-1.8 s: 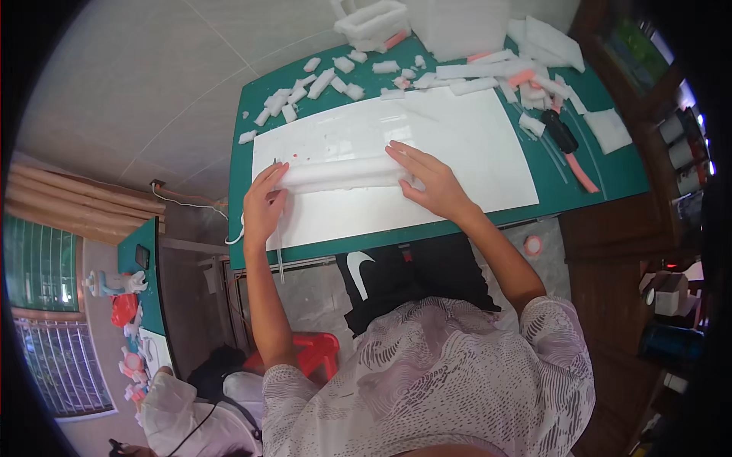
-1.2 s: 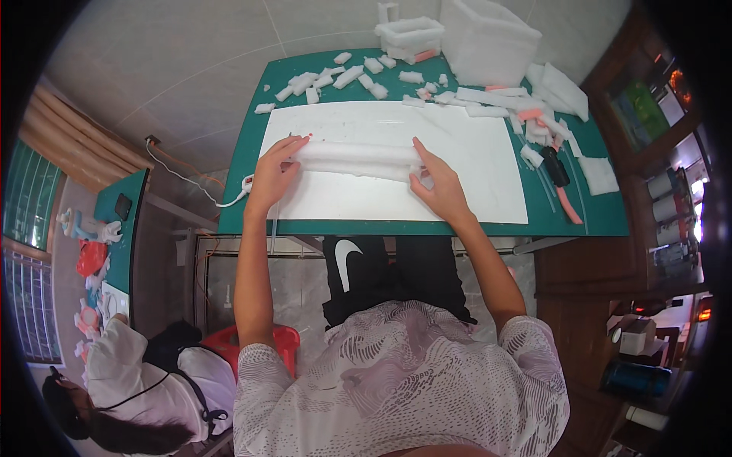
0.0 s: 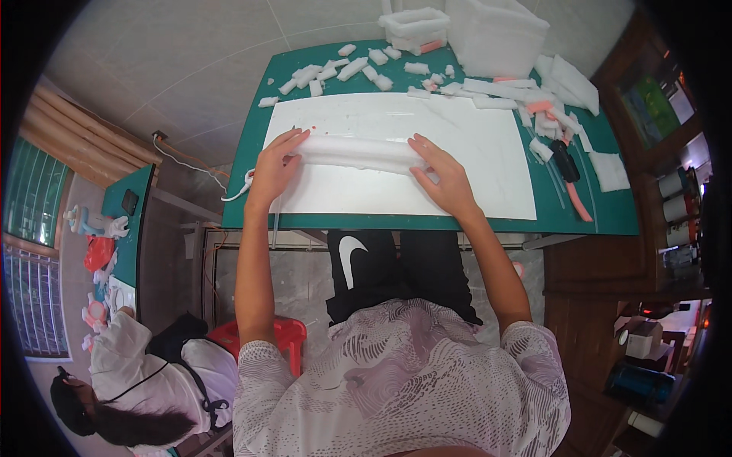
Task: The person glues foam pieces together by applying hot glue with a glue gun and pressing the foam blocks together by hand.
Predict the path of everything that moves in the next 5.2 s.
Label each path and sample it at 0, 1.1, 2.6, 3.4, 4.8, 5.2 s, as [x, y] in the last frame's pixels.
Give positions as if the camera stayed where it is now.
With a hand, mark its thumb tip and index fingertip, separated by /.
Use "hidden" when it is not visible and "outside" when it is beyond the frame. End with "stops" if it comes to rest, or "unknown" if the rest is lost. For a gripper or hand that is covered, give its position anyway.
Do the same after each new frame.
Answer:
long white foam frame: [357, 153] [389, 137] [438, 165] [452, 129] [481, 75] [440, 79]
left hand: [296, 158]/[308, 130] [337, 164]/[337, 108] [399, 202]/[395, 202] [421, 214]/[413, 218] [428, 225]/[417, 230] [427, 225]/[416, 231]
right hand: [416, 172]/[410, 142] [452, 135]/[446, 112] [485, 146]/[480, 130] [468, 138]/[461, 128] [467, 106]/[476, 74] [445, 98]/[437, 63]

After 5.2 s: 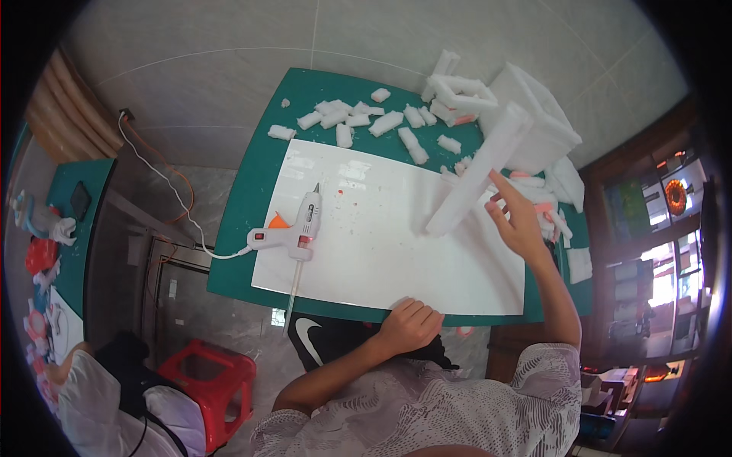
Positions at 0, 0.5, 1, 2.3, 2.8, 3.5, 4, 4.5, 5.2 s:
long white foam frame: [479, 170] [473, 94] stops
short white foam strip: hidden hidden hidden hidden hidden [521, 183] [522, 180] [503, 190] [513, 211]
long white foam strip: [529, 190] [529, 190] [529, 190] [529, 190] [525, 173] [492, 164] stops
left hand: [439, 317]/[428, 322] [440, 313]/[430, 319] [432, 314]/[426, 320] [431, 311]/[426, 315] [435, 317]/[430, 319] [427, 313]/[421, 321] [424, 309]/[418, 317] [430, 311]/[425, 316] [433, 318]/[428, 319]
right hand: [490, 203]/[494, 165] [498, 157]/[505, 127] [483, 222]/[481, 217] [521, 189]/[520, 178] [524, 188]/[527, 171] [535, 189]/[535, 174] [535, 192]/[536, 179] [502, 180]/[499, 182] [506, 197]/[504, 192]

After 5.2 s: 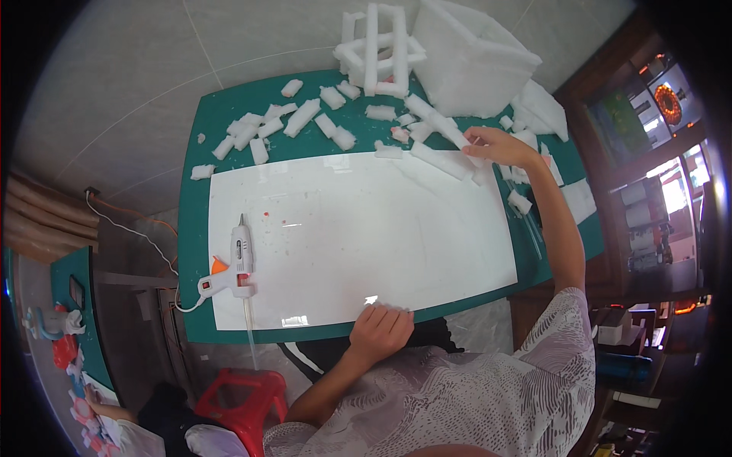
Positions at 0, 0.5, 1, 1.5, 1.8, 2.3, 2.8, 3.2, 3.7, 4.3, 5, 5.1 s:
short white foam strip: [479, 162] [479, 162] [476, 167] [449, 166] [405, 205] [388, 239] [361, 245] [363, 248] [358, 269] [369, 280] [361, 271] [363, 267]
short white foam strip: [522, 104] [524, 103] [487, 146] [433, 204] [395, 226] [374, 234] [353, 239] [354, 244] [347, 261] [356, 272] [345, 265] [346, 261]
left hand: [408, 313]/[402, 316] [401, 310]/[396, 317] [397, 303]/[388, 317] [413, 295]/[400, 269] [411, 274]/[383, 235] [380, 279]/[355, 245] [356, 286]/[334, 253] [359, 288]/[336, 255] [357, 301]/[323, 265] [359, 308]/[338, 270] [356, 299]/[336, 266] [359, 298]/[338, 265]
right hand: [462, 152]/[461, 146] [526, 115]/[527, 98] [491, 169]/[481, 152] [444, 200]/[434, 186] [402, 243]/[393, 229] [379, 270]/[368, 259] [353, 265]/[345, 263] [352, 264]/[345, 262] [368, 292]/[359, 275] [427, 169]/[423, 157] [418, 164]/[413, 158] [422, 162]/[416, 156]

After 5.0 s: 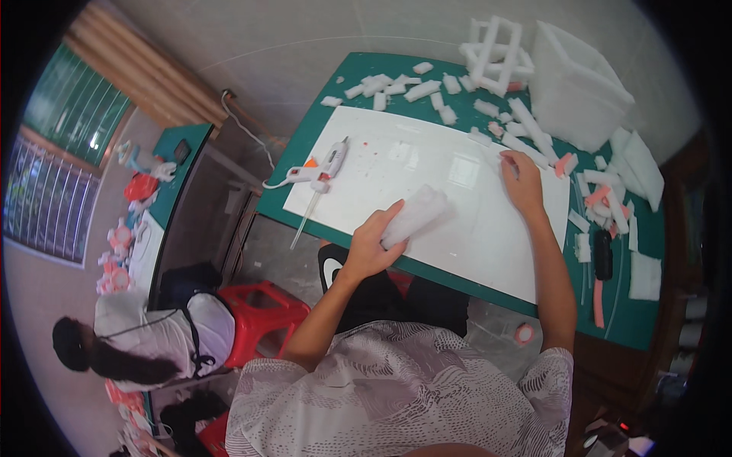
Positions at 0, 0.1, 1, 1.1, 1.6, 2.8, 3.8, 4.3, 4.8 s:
short white foam strip: [419, 219] [422, 217] [436, 243] [437, 249] [433, 266] [419, 240] [437, 227] [437, 233] [437, 234]
short white foam strip: [411, 213] [413, 210] [432, 236] [434, 241] [433, 256] [411, 231] [433, 219] [434, 227] [435, 227]
left hand: [403, 240]/[400, 200] [406, 240]/[402, 200] [409, 263]/[419, 228] [408, 264]/[421, 232] [402, 273]/[421, 244] [398, 253]/[400, 218] [417, 240]/[420, 214] [415, 248]/[426, 225] [415, 247]/[421, 221]
right hand: [506, 161]/[504, 156] [510, 161]/[507, 155] [510, 172]/[517, 163] [511, 172]/[519, 163] [517, 175]/[526, 171] [507, 160]/[507, 153] [485, 165]/[486, 161] [509, 164]/[512, 167] [510, 161]/[510, 164]

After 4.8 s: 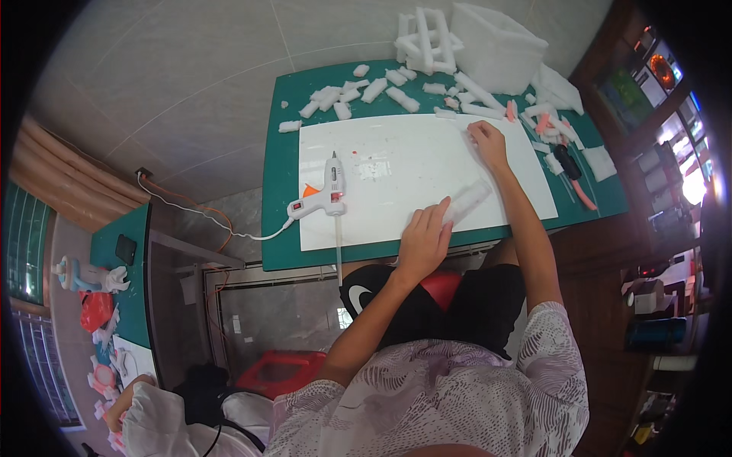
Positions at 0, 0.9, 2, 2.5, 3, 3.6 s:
short white foam strip: [465, 202] [446, 176] [438, 155] [429, 170] stops
short white foam strip: [461, 198] [451, 188] [429, 184] [432, 183] stops
left hand: [450, 224]/[447, 198] [435, 200]/[423, 180] [412, 194]/[396, 174] [414, 194]/[402, 170] [413, 193]/[406, 172] [414, 196]/[399, 163]
right hand: [471, 126]/[469, 128] [463, 187]/[449, 171] [455, 162]/[448, 145] [453, 167]/[443, 156] [455, 163]/[442, 159] [456, 190]/[440, 160]

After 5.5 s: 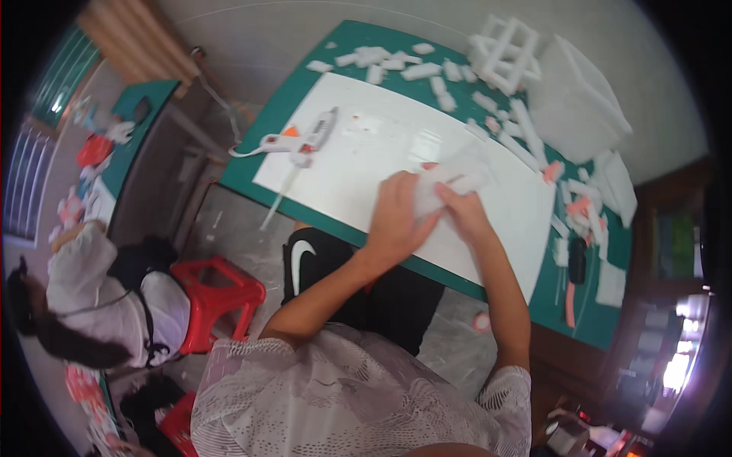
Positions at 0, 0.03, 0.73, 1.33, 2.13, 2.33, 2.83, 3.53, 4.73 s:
white hot glue gun: [309, 138] [309, 138] [301, 136] [303, 134] [313, 134] [351, 125] [407, 143] [400, 140] [414, 132]
short white foam strip: [448, 177] [450, 176] [451, 174] [458, 179] [456, 173] [471, 164] [473, 158] [483, 160] hidden
short white foam strip: [457, 191] [461, 188] [462, 188] [469, 191] [466, 186] [477, 182] [475, 176] [479, 178] [493, 186]
left hand: [429, 214]/[416, 174] [434, 217]/[422, 175] [260, 158]/[274, 131] [274, 151]/[292, 125] [300, 145]/[307, 127] [340, 137]/[350, 121] [400, 147]/[413, 136] [397, 138]/[399, 119] [398, 136]/[407, 115]
right hand: [436, 185]/[428, 170] [440, 182]/[430, 168] [448, 184]/[436, 167] [459, 187]/[440, 174] [453, 179]/[442, 170] [462, 173]/[455, 163] [465, 169]/[461, 169] [471, 173]/[482, 159] [521, 153]/[528, 137]

